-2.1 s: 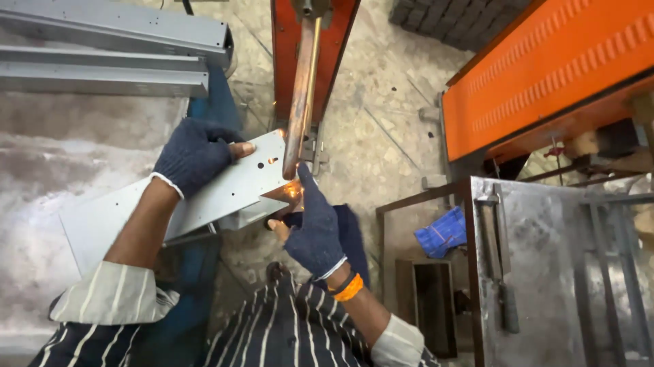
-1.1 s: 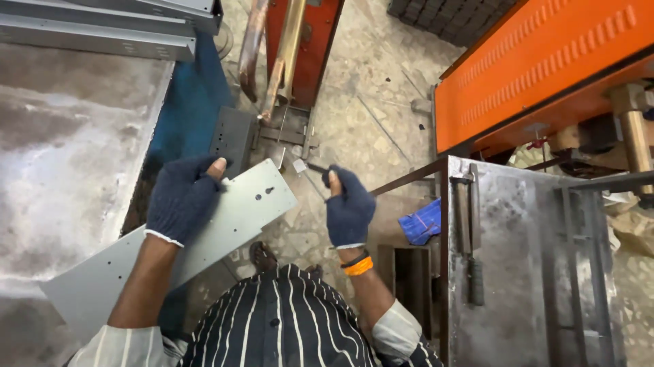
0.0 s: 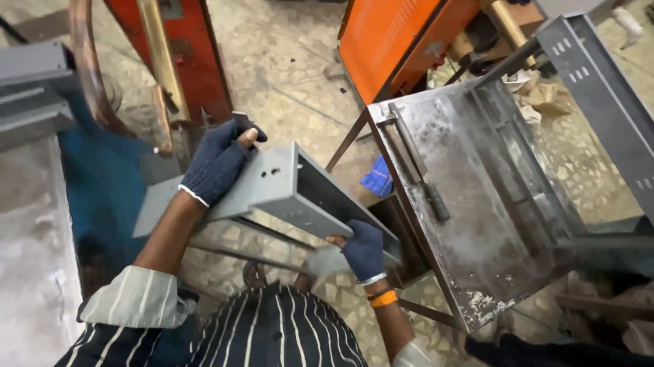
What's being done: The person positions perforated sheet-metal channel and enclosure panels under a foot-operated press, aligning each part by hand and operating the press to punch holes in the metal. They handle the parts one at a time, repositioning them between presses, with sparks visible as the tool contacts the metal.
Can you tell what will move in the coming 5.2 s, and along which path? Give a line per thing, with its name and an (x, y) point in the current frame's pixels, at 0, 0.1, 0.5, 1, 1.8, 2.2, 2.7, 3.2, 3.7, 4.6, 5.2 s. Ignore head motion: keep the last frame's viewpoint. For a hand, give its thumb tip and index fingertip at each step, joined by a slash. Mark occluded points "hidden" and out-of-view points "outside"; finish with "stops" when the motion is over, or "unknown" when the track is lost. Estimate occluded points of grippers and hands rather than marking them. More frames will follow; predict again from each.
grey sheet-metal enclosure frame: (286, 209) (310, 220) (346, 225) (531, 164) (641, 113) (392, 126) stops
flat file with dark handle: (418, 161) (418, 161) (418, 161) (418, 161) (418, 161) (418, 161) (418, 161) (424, 158) (343, 103) (127, 159) (94, 169)
small flat metal strip: (242, 120) (246, 117) (241, 130) (311, 135) (349, 150) (331, 148) (278, 168) (263, 174) hidden hidden outside
left hand: (256, 135)/(260, 145) (254, 125)/(255, 130) (255, 136)/(261, 138) (312, 137)/(317, 140) (360, 153)/(362, 165) (347, 150)/(346, 159) (298, 164)/(299, 171) (281, 171)/(284, 177) (157, 183)/(165, 192) (41, 166)/(54, 178) (32, 164)/(47, 180)
right hand: (328, 240)/(348, 225) (331, 233)/(349, 225) (342, 221)/(370, 222) (459, 157)/(494, 165) (546, 118)/(568, 117) (475, 111)/(487, 92) (409, 165)/(417, 165) (430, 179)/(437, 179) (361, 143)/(366, 138) (196, 161)/(177, 137) (176, 179)/(166, 147)

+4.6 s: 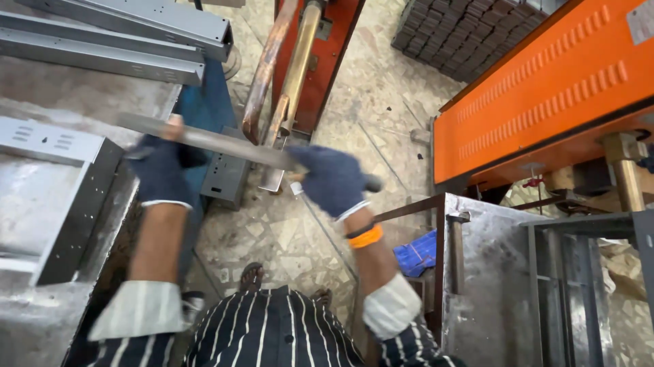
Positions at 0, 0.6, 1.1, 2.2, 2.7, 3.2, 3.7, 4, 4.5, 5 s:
flat file with dark handle: (245, 151) (216, 147) (239, 135) (233, 125) (203, 111) (201, 125) (182, 101) (217, 111) (223, 112) (220, 195)
small flat metal strip: hidden (108, 147) (150, 136) hidden hidden hidden hidden (111, 125) (121, 123) hidden
left hand: (174, 119)/(175, 131) (172, 117)/(173, 133) (191, 115)/(189, 125) (155, 108)/(161, 118) (128, 85)/(135, 92) (124, 104)/(137, 106) (113, 85)/(127, 95) (148, 96)/(153, 102) (159, 94)/(165, 101) (172, 167)/(169, 173)
right hand: (291, 174)/(288, 148) (269, 183)/(277, 152) (303, 179)/(314, 146) (316, 169)/(328, 144) (294, 163)/(310, 140) (277, 167)/(292, 145) (288, 157)/(306, 129) (323, 166)/(340, 140) (331, 167)/(349, 143) (273, 252)/(286, 228)

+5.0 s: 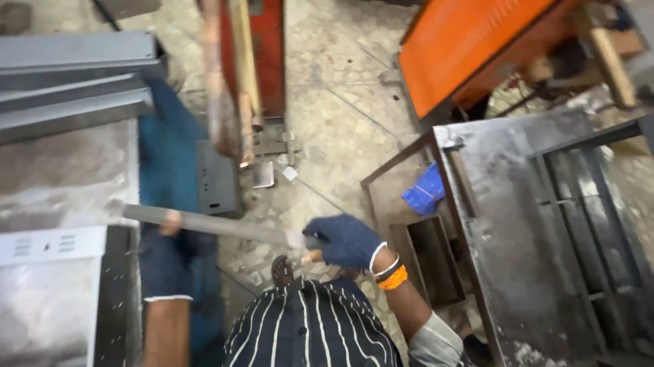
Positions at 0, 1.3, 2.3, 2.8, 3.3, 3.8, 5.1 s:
grey sheet-metal enclosure frame: (61, 285) (61, 285) (61, 285) (40, 314) (181, 298) (452, 317) (353, 322)
flat file with dark handle: (235, 228) (470, 175) (481, 195) stops
small flat metal strip: hidden (333, 209) hidden hidden hidden hidden (304, 311)
left hand: (173, 217)/(173, 223) (350, 214)/(355, 216) (163, 254)/(155, 264) (156, 265)/(148, 271) (315, 230)/(308, 229) (386, 239)/(376, 245) (300, 292)/(318, 298)
right hand: (305, 261)/(307, 233) (474, 206)/(481, 202) (253, 266)/(240, 243) (251, 262)/(242, 240) (322, 217)/(324, 201) (390, 234)/(368, 228) (333, 214)/(319, 212)

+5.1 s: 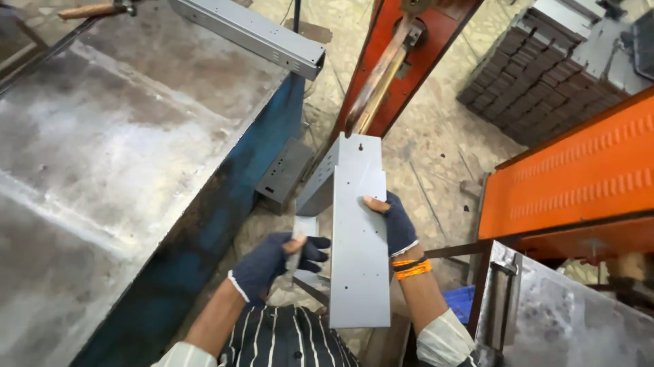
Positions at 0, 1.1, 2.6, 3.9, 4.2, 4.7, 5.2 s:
grey sheet-metal enclosure frame: (347, 234) (322, 180) (327, 168) (327, 165) (327, 164) (327, 167) (324, 177)
small flat metal strip: (295, 255) (296, 131) (316, 111) (329, 110) hidden hidden hidden
left hand: (304, 236)/(312, 256) (309, 152)/(309, 120) (309, 116)/(317, 106) (321, 111)/(332, 103) (329, 107)/(334, 112) (332, 112)/(336, 108) (328, 113)/(334, 110)
right hand: (367, 200)/(356, 196) (321, 186)/(361, 140) (325, 186)/(358, 137) (324, 186)/(356, 135) (322, 186)/(355, 135) (317, 169)/(357, 122) (316, 158)/(354, 117)

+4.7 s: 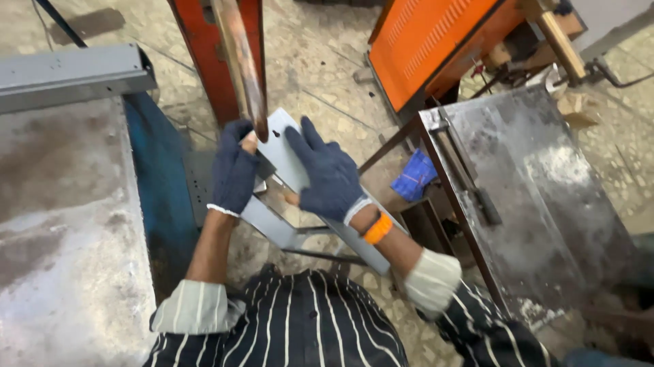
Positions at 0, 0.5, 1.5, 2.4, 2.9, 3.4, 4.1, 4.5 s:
grey sheet-metal enclosure frame: (307, 199) (310, 207) (320, 200) (323, 210) (327, 207) (326, 214) (324, 215) (325, 209)
left hand: (253, 135)/(251, 126) (249, 138)/(248, 127) (248, 146)/(244, 133) (254, 143)/(243, 126) (279, 177)/(257, 136) (283, 161)/(255, 138) (284, 156)/(255, 138) (285, 160)/(255, 144)
right hand: (288, 199)/(288, 128) (278, 191)/(281, 125) (284, 191)/(286, 128) (290, 197)/(291, 130) stops

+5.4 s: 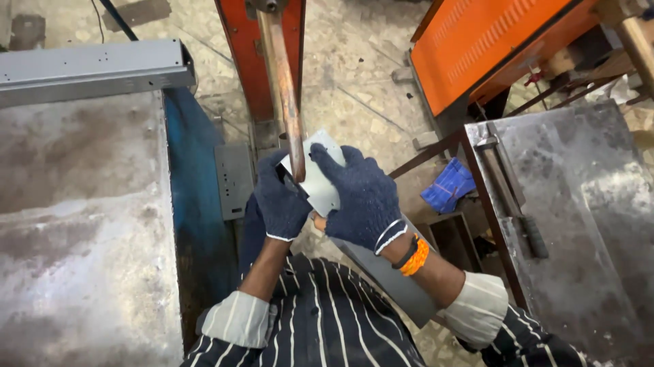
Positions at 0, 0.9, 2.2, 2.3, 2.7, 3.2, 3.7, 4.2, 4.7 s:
grey sheet-metal enclosure frame: (347, 224) (353, 215) (370, 183) (368, 188) (368, 205) (370, 200) (368, 202) (354, 224) (331, 232)
left hand: (294, 173)/(282, 154) (311, 178)/(274, 142) (328, 180)/(280, 160) (325, 183)/(280, 160) (326, 187)/(286, 159) (325, 191)/(285, 162) (320, 182)/(285, 156) (322, 190)/(287, 154) (309, 196)/(289, 156)
right hand: (315, 214)/(315, 147) (310, 201)/(305, 132) (340, 196)/(307, 146) (339, 198)/(308, 146) (324, 205)/(314, 152) (331, 206)/(315, 151) (330, 206)/(313, 149) (327, 214)/(319, 157) (315, 222)/(342, 153)

